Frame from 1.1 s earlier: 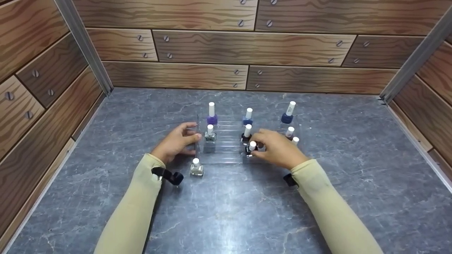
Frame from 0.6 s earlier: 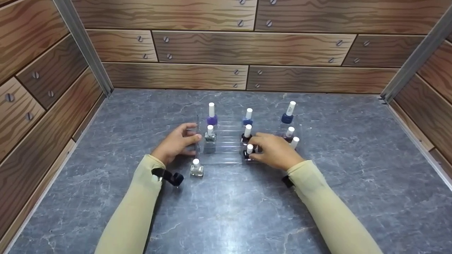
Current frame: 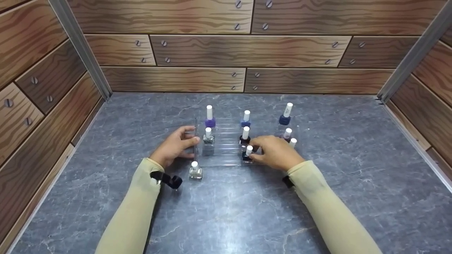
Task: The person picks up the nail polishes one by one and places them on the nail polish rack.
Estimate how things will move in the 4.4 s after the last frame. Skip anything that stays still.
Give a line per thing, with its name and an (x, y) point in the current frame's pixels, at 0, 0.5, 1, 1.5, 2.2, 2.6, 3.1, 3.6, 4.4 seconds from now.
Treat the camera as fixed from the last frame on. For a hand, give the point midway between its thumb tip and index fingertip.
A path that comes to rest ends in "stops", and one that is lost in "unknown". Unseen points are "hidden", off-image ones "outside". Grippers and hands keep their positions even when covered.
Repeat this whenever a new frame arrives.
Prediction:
clear nail polish bottle with white cap: (195, 171) (195, 171) (195, 171) (195, 171) (195, 171) (195, 169) (197, 171) (220, 149) (216, 147)
right hand: (255, 157) (256, 155) (266, 156) (267, 155) (215, 172) (205, 174) (203, 173) (225, 155) (223, 151)

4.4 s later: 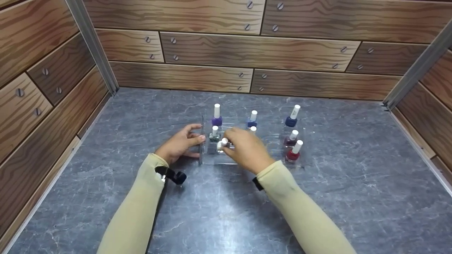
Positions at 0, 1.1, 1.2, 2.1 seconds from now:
clear nail polish bottle with white cap: (222, 145) (212, 150) stops
right hand: (229, 149) (222, 151) (222, 151) (294, 132)

